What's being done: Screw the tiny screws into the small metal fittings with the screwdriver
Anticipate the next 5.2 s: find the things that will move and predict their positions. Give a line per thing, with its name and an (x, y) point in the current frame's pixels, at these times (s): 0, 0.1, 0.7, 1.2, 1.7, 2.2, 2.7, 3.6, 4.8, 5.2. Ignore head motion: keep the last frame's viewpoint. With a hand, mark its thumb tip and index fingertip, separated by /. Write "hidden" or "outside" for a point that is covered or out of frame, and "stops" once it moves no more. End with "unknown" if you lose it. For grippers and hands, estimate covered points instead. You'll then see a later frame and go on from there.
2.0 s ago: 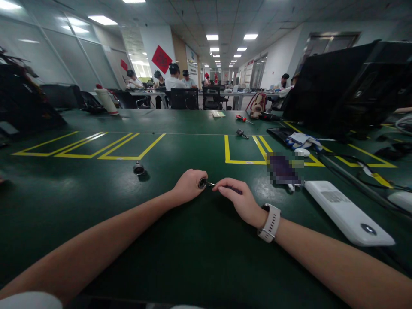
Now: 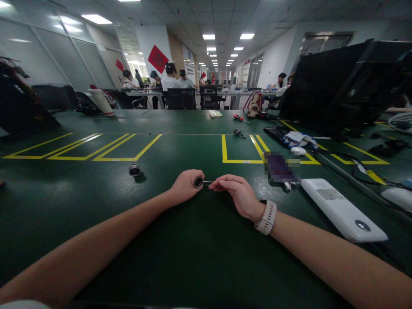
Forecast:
purple-handled screwdriver: (216, 183) (216, 183) (218, 184) (217, 181) (221, 173) (215, 169) (219, 175) stops
small round metal fitting: (198, 182) (197, 181) (199, 183) (197, 180) (197, 180) (193, 175) (196, 179) (199, 177) stops
left hand: (202, 184)/(201, 185) (202, 183)/(201, 184) (200, 183)/(201, 185) (199, 181)/(199, 183) (199, 181)/(199, 183) (202, 175)/(199, 177) stops
right hand: (220, 183)/(214, 184) (220, 182)/(214, 183) (216, 185)/(210, 187) (217, 181)/(211, 183) (212, 166)/(211, 180) (217, 161)/(213, 172) (213, 167)/(208, 180) (214, 169)/(210, 182) (219, 164)/(216, 175) (218, 165)/(215, 178)

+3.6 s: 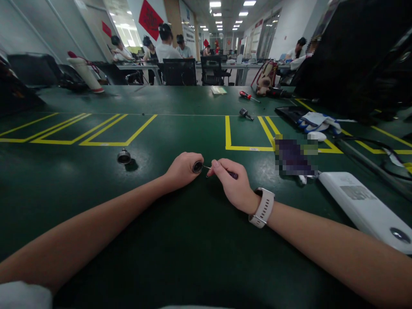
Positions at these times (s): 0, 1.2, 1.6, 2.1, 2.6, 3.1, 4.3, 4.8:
purple-handled screwdriver: (221, 171) (220, 167) (221, 168) (227, 168) (227, 168) (221, 168) (218, 168) (228, 167)
right hand: (214, 161)/(209, 177) (221, 154)/(216, 169) (220, 156)/(215, 172) (225, 156)/(224, 172) (222, 158)/(217, 174) (213, 165)/(204, 171) (215, 160)/(209, 171) (224, 157)/(223, 172)

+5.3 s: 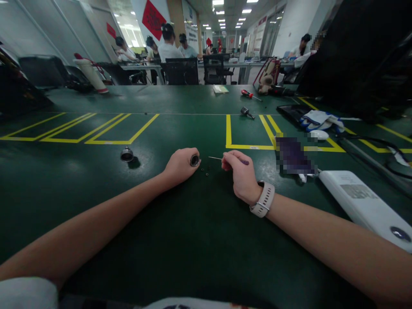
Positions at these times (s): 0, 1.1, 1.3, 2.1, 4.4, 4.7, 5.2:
purple-handled screwdriver: (229, 160) (226, 157) (225, 157) hidden (217, 255) (209, 172) (215, 179)
small round metal fitting: (194, 160) (169, 165) (137, 175) hidden (90, 174) stops
small round metal fitting: (247, 112) (247, 112) (247, 112) (240, 109) (185, 156) (185, 161) (189, 167)
left hand: (198, 162)/(195, 163) (195, 180)/(192, 183) (162, 191)/(164, 192) (111, 169)/(113, 173) (202, 163)/(200, 155) (203, 168)/(198, 161) (202, 168)/(197, 170)
right hand: (223, 154)/(223, 164) (216, 157)/(214, 156) (215, 158)/(214, 158) (244, 110)/(243, 104) unknown

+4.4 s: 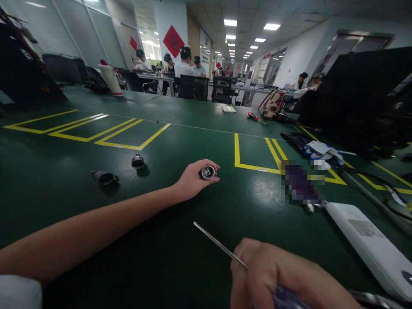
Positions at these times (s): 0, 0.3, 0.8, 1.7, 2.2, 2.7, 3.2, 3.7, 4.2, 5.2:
purple-handled screwdriver: (270, 288) (234, 193) (235, 200) (233, 203) (234, 189) (230, 186) (233, 187) (232, 187) (231, 186) (231, 190)
small round metal fitting: (207, 173) (205, 178) (208, 184) (211, 188) (209, 185) (209, 185) (210, 185) (210, 183) (207, 178) (207, 180)
left hand: (217, 181)/(216, 172) (217, 185)/(212, 178) (215, 185)/(210, 187) (210, 188)/(210, 190) (215, 186)/(209, 188) (216, 187)/(209, 188) (215, 187)/(209, 188) (214, 185)/(208, 186) (211, 181)/(204, 180) (211, 182)/(207, 182)

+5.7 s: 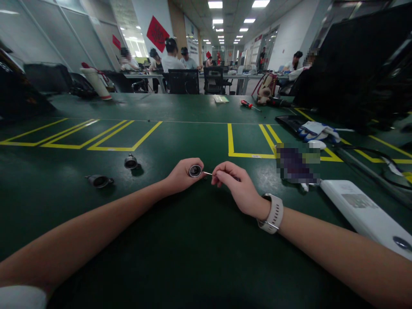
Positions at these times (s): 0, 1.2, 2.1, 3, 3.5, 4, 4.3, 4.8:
right hand: (218, 173)/(213, 178) (220, 171)/(220, 175) (219, 171)/(218, 174) (220, 168)/(218, 171) (225, 166)/(223, 170) (216, 169)/(214, 173) (214, 173)/(212, 180) (215, 176)/(214, 184)

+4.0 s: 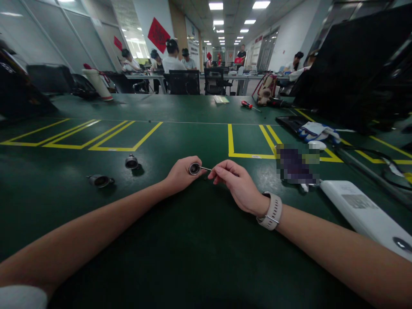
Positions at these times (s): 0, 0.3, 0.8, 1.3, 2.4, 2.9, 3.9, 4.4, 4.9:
purple-handled screwdriver: (216, 172) (219, 176) (221, 179) (217, 173) (218, 173) (218, 174) (218, 172) (220, 172) (222, 171)
right hand: (216, 169)/(213, 173) (213, 174)/(211, 180) (214, 176)/(213, 184) (219, 169)/(218, 174) (221, 168)/(219, 172) (220, 169)/(219, 172) (221, 166)/(220, 170) (221, 167)/(220, 170) (225, 165)/(225, 169)

